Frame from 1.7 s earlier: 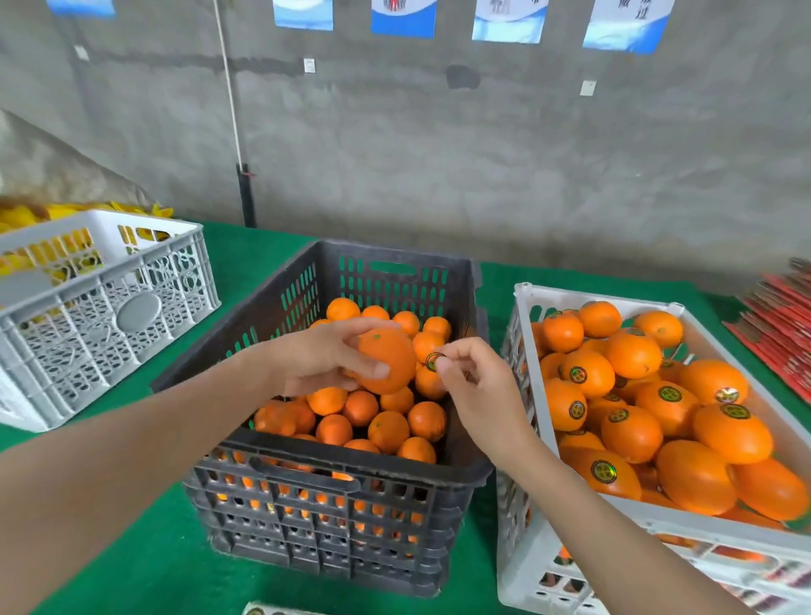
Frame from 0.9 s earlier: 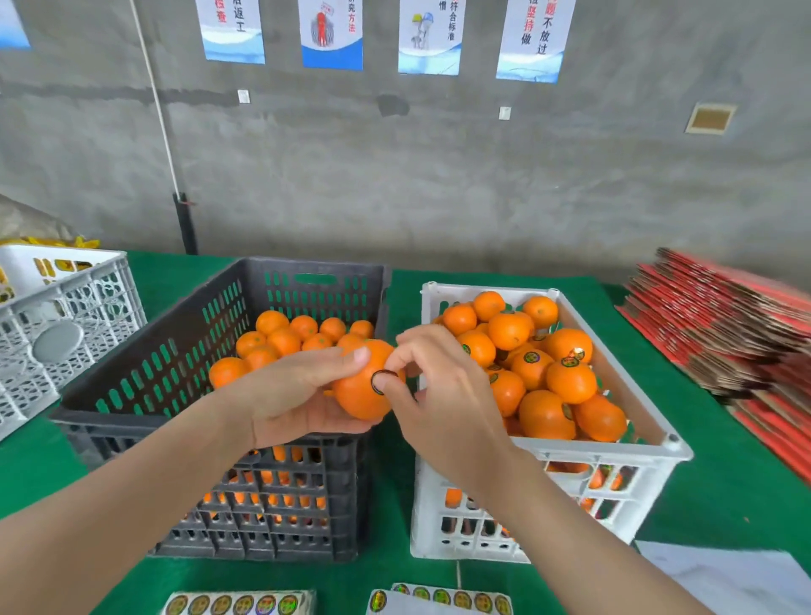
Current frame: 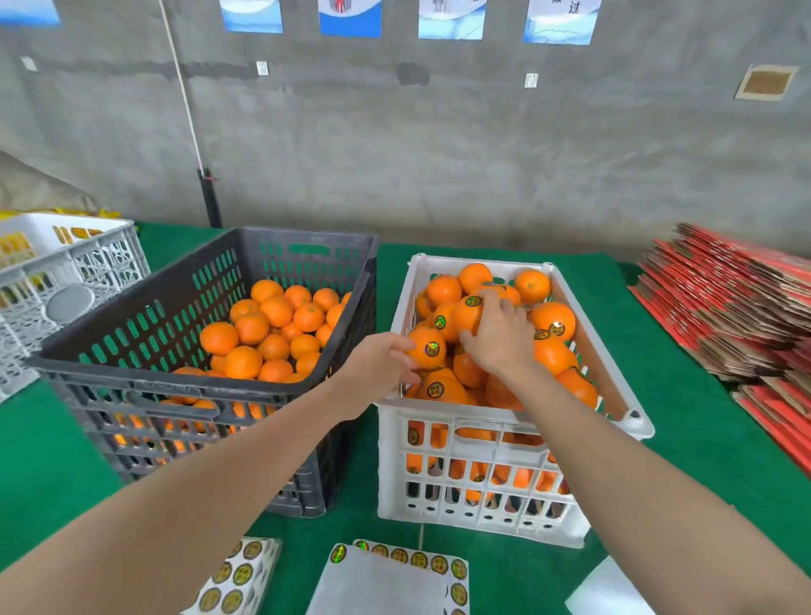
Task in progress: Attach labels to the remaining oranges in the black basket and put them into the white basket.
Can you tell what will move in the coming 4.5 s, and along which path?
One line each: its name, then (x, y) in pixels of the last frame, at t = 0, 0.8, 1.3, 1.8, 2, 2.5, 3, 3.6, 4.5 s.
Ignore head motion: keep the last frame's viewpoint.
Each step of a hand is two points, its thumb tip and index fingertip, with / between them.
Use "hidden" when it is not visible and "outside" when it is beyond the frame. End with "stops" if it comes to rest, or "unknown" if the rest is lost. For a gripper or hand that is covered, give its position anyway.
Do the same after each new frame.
orange: hidden hidden hidden hidden hidden hidden hidden (253, 378) (285, 318)
sticker sheet: (383, 585) outside (364, 576) (353, 580) (358, 587) (370, 566) stops
round sticker: hidden hidden hidden hidden (350, 586) (287, 402) (235, 288) (264, 295) (301, 321)
left hand: (410, 367)/(417, 352) (356, 467)/(372, 456) (336, 573)/(345, 563) (336, 561)/(352, 558) (337, 566)/(352, 562) (294, 481)/(291, 476) (256, 365)/(259, 357) (269, 383)/(285, 359) (283, 305)/(307, 273)
right hand: (463, 329)/(482, 291) (358, 601)/(391, 572) (355, 530)/(358, 487) (353, 580)/(356, 588) (359, 578)/(357, 589) (294, 411)/(286, 406) (264, 338)/(231, 280) (276, 325)/(260, 290) (303, 311)/(302, 318)

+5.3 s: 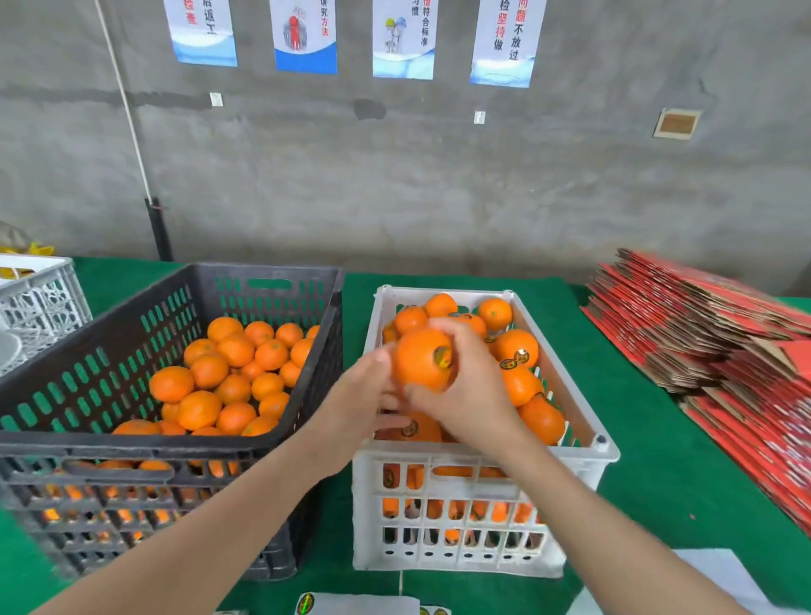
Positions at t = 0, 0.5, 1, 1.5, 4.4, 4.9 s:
orange: (424, 360) (489, 311) stops
orange: hidden hidden hidden hidden (227, 356) (200, 351)
sticker sheet: (359, 605) (359, 605) (359, 605) outside hidden hidden
round sticker: hidden hidden hidden hidden (238, 352) (198, 359)
left hand: (398, 353)/(418, 350) (424, 398)/(436, 381) (400, 385)/(409, 372) (309, 562)/(322, 544) (232, 367)/(249, 342) (190, 315)/(238, 339)
right hand: (397, 387)/(419, 319) (479, 315)/(500, 286) (457, 332)/(453, 321) (341, 596)/(347, 558) (239, 360)/(235, 350) (205, 351)/(197, 357)

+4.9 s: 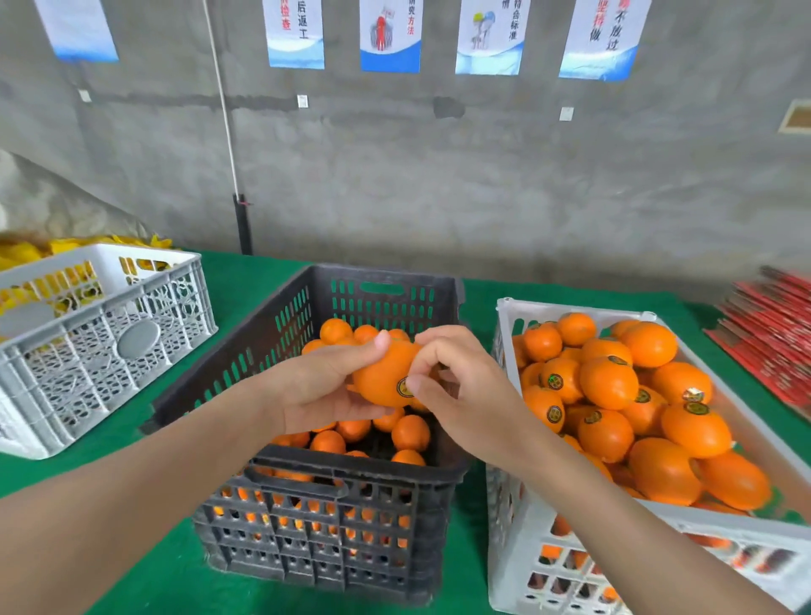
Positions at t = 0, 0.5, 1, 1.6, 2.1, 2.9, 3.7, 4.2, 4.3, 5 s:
orange: (389, 373) (458, 406) (591, 448) (552, 421) stops
round sticker: (407, 387) (488, 409) (611, 445) (565, 410) (576, 407) (576, 407) (576, 407) hidden hidden hidden
round sticker: hidden hidden hidden hidden hidden hidden outside (413, 414) (375, 381) (385, 366)
left hand: (392, 336)/(410, 358) (469, 376)/(478, 373) (582, 394)/(595, 423) (509, 499)/(534, 503) (504, 548)/(522, 539) outside outside (360, 445)/(372, 471) (320, 387)/(331, 404) unknown
right hand: (405, 376)/(410, 385) (478, 394)/(484, 389) (557, 493)/(569, 391) (540, 445)/(542, 388) outside outside outside (429, 424)/(415, 398) (393, 405)/(380, 368) (367, 422)/(342, 374)

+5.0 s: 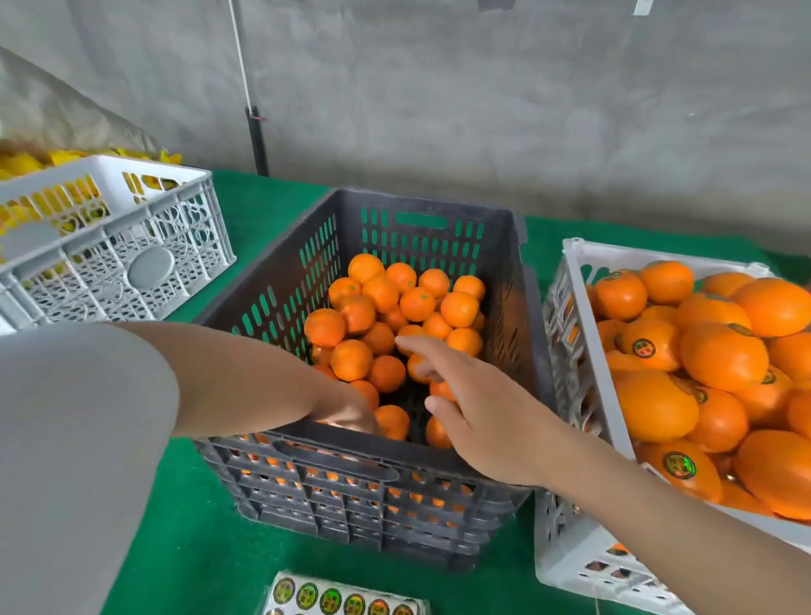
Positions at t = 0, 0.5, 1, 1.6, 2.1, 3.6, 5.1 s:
orange: hidden (404, 326) (479, 333) (595, 391) (691, 410) (620, 295) (620, 295)
round sticker: (451, 324) (460, 319) (534, 367) (678, 424) (756, 433) (642, 288) (642, 288)
right hand: (420, 393)/(390, 332) (468, 337)/(461, 321) (545, 357)/(562, 379) (731, 433)/(732, 414) (734, 493)/(777, 379) outside outside

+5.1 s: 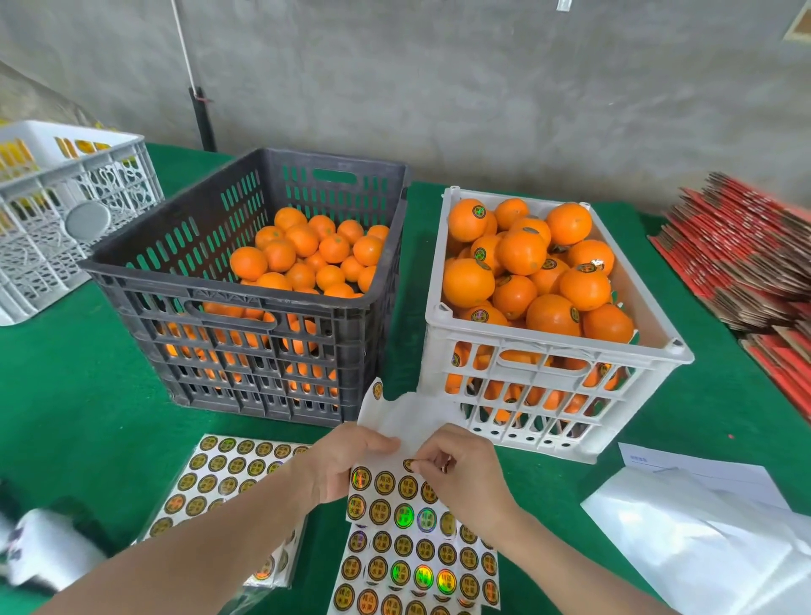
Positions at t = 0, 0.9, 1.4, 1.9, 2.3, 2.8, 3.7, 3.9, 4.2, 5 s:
orange: hidden hidden (272, 291) (301, 213) (309, 196) (361, 219) (502, 271) (540, 271) (519, 302) (523, 311)
sticker sheet: (405, 463) (420, 471) (420, 471) (420, 471) (420, 471) (420, 471) (420, 471) (420, 471) (420, 471) (419, 526)
round sticker: (411, 464) (295, 186) (300, 213) (322, 220) (349, 208) (377, 231) (518, 271) (553, 267) (526, 293) (534, 314)
round sticker: hidden hidden hidden hidden hidden hidden (425, 434) (425, 434) (425, 434) (404, 447)
left hand: (397, 453)/(403, 453) (243, 224)/(259, 226) (272, 304)/(285, 281) (303, 242)/(320, 194) (299, 162)/(318, 161) (356, 218)/(380, 190) (487, 242)/(515, 257) (466, 237)/(475, 251) (441, 247)/(459, 263) (360, 421)/(377, 417)
right hand: (410, 460)/(414, 467) (324, 234)/(299, 185) (314, 257)/(294, 205) (326, 234)/(321, 220) (351, 210)/(345, 214) (378, 227)/(381, 234) (478, 294)/(498, 235) (520, 291)/(537, 241) (514, 323)/(508, 268) (408, 441)/(425, 454)

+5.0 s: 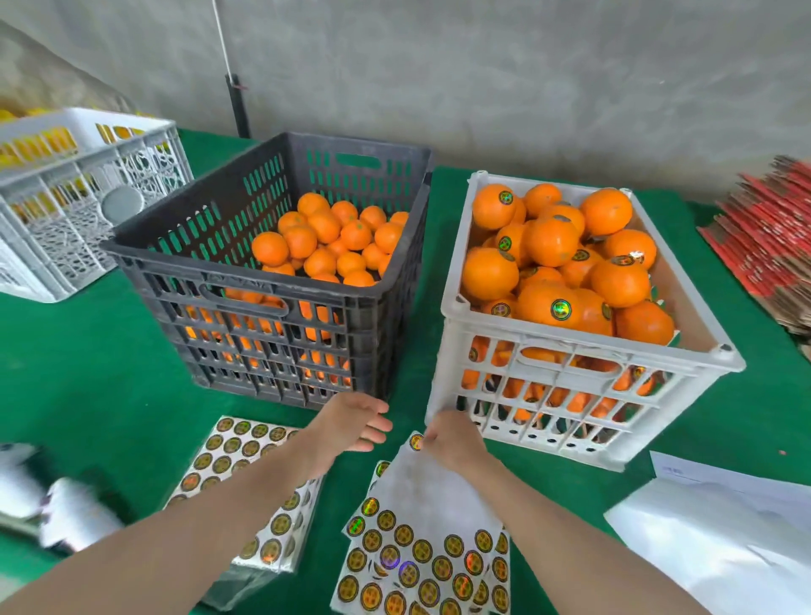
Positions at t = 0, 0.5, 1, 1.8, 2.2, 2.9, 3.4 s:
sticker sheet: (428, 522) (464, 534) (447, 547) (438, 547) (412, 496) hidden hidden
round sticker: (417, 441) (423, 451) (414, 473) (454, 412) (373, 206) (284, 199) (325, 163)
left hand: (371, 413)/(389, 410) (425, 443)/(422, 447) (423, 459)/(425, 457) (414, 447)/(427, 468) (357, 310)/(361, 317) (251, 294)/(268, 278) (302, 244)/(321, 223)
right hand: (422, 435)/(438, 450) (428, 436)/(432, 423) (409, 480)/(415, 472) (461, 417)/(457, 423) (381, 240)/(381, 209) (309, 252)/(284, 193) (333, 219)/(324, 160)

